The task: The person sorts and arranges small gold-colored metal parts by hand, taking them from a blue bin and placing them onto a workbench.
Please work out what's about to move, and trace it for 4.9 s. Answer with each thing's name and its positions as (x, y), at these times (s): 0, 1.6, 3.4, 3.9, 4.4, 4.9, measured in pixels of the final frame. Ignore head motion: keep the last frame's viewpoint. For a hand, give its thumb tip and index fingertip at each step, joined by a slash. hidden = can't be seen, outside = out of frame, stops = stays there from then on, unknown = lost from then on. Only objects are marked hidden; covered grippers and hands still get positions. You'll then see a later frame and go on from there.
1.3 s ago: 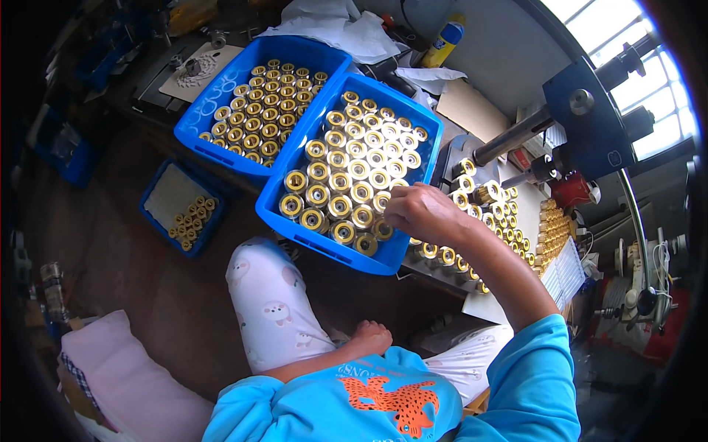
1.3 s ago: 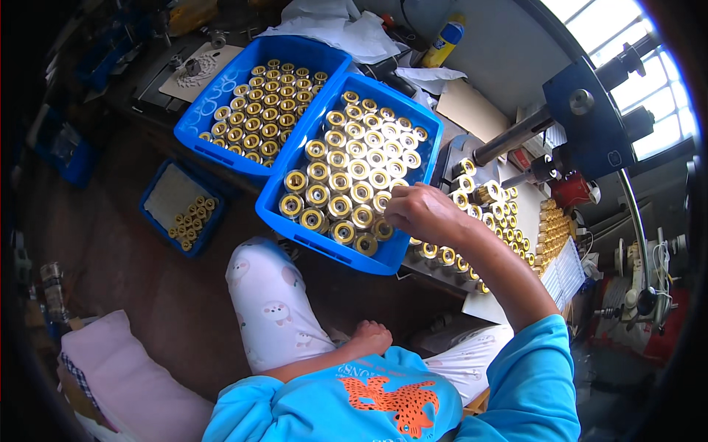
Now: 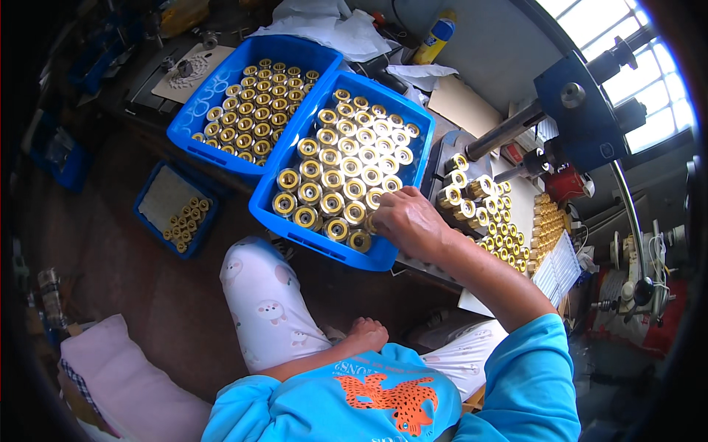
steel gauge pin: hidden hidden (552, 304) (486, 265) (286, 81) (266, 82)
left hand: (376, 340)/(374, 335) (366, 340)/(366, 336) (354, 336)/(352, 335) (394, 336)/(396, 335) (401, 328)/(401, 326) (427, 337)/(428, 333)
right hand: (384, 228)/(383, 224) (455, 272)/(460, 270) (545, 304)/(552, 298) (484, 279)/(490, 254) (283, 67)/(289, 73) (264, 80)/(275, 77)

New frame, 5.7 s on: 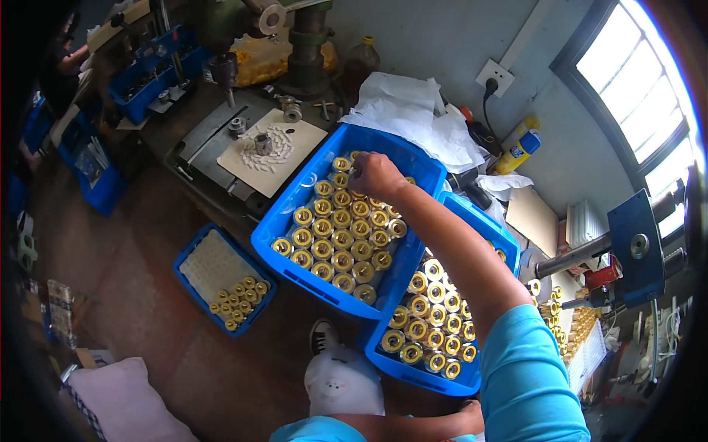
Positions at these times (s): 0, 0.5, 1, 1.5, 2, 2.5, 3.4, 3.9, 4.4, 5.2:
steel gauge pin: (354, 171) (355, 191) (356, 193) (358, 209) (358, 166) (356, 163) hidden hidden (580, 375) hidden
right hand: (350, 183)/(359, 169) (358, 192)/(362, 187) (356, 200)/(361, 192) (363, 212)/(363, 204) (359, 160)/(363, 156) (360, 154)/(360, 152) (353, 161)/(350, 160) (524, 376)/(531, 368) (576, 380)/(581, 373) (566, 374)/(572, 366)

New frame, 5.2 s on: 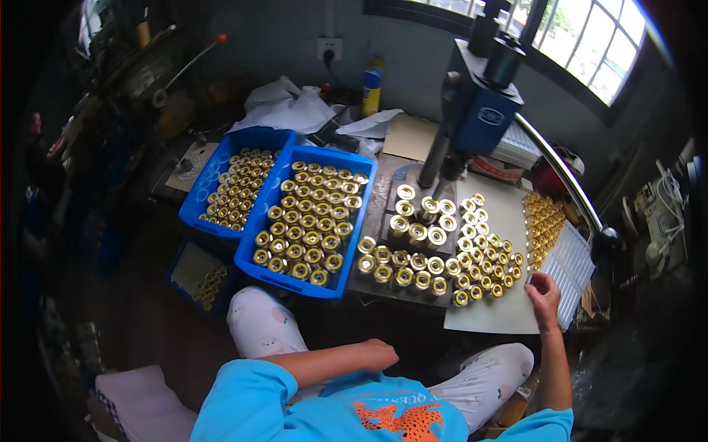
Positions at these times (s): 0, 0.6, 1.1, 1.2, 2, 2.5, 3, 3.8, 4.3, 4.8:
steel gauge pin: (529, 281) (241, 188) (233, 177) (235, 177) (237, 172) (238, 184) (236, 196) (229, 181) (361, 223) (535, 274)
left hand: (384, 363)/(384, 363) (393, 359)/(395, 357) (428, 365)/(430, 362) (429, 367)/(430, 364) (442, 366)/(442, 364) (434, 366)/(434, 363) (438, 366)/(438, 363) (420, 345)/(420, 346) (397, 356)/(397, 358) (371, 350)/(375, 349)
right hand: (527, 286)/(533, 276) (241, 187)/(245, 179) (233, 177)/(237, 172) (236, 177)/(239, 171) (236, 176)/(239, 167) (239, 184)/(241, 180) (238, 193)/(239, 189) (228, 177)/(229, 176) (221, 213)/(221, 210) (538, 278)/(537, 277)

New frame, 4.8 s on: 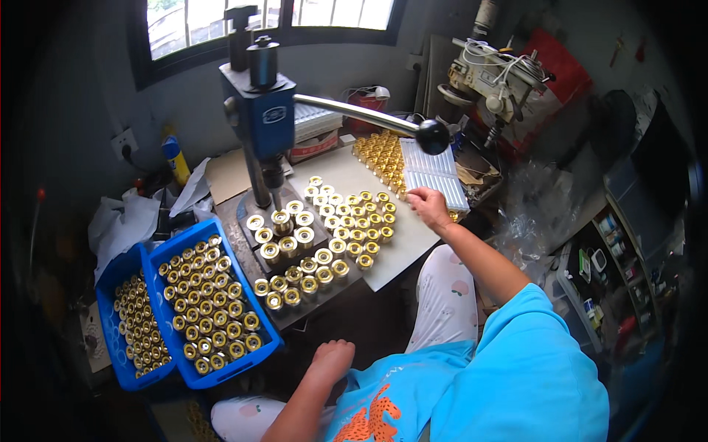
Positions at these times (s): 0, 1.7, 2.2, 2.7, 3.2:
right hand: (413, 196)/(411, 196) (415, 202)/(413, 197) (416, 204)/(413, 194) (420, 197)/(422, 186) (426, 195)/(426, 184)

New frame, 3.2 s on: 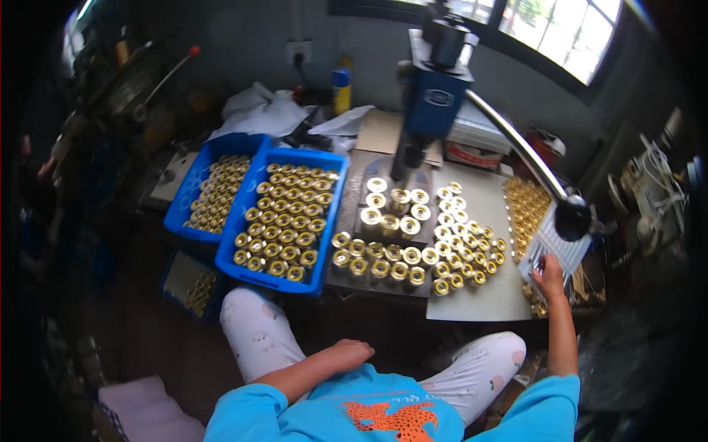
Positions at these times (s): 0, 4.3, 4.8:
steel gauge pin: (541, 264) (249, 160) (250, 164)
right hand: (532, 270)/(539, 260) (249, 154)/(251, 152) (252, 164)/(251, 162)

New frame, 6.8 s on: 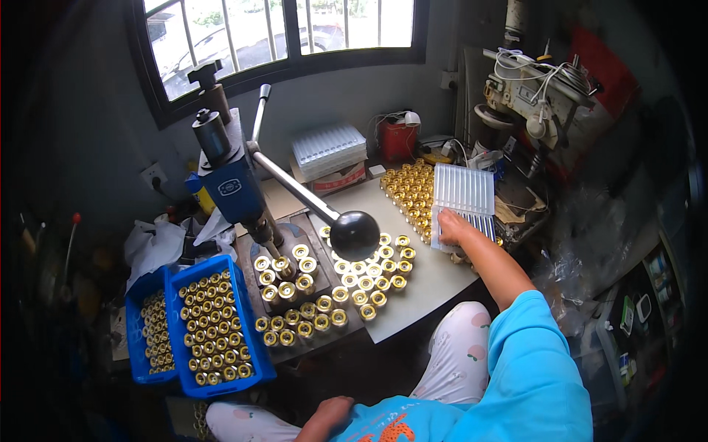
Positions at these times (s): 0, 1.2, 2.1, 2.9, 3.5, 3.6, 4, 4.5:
steel gauge pin: hidden (154, 333) (170, 338) (168, 348) (169, 349) (169, 350) (154, 339) (155, 340)
left hand: (350, 404)/(352, 402) (363, 379)/(364, 374) (392, 363)/(395, 357) (387, 370)/(390, 364) (396, 367)/(397, 363) (396, 366)/(397, 361) (400, 358)/(403, 345) (393, 362)/(398, 349)
right hand: (442, 234)/(442, 221) (148, 329)/(155, 326) (169, 339)/(172, 331) (170, 351)/(168, 343) (172, 351)/(169, 345) (172, 352)/(169, 345) (155, 341)/(154, 333) (155, 341)/(156, 336)

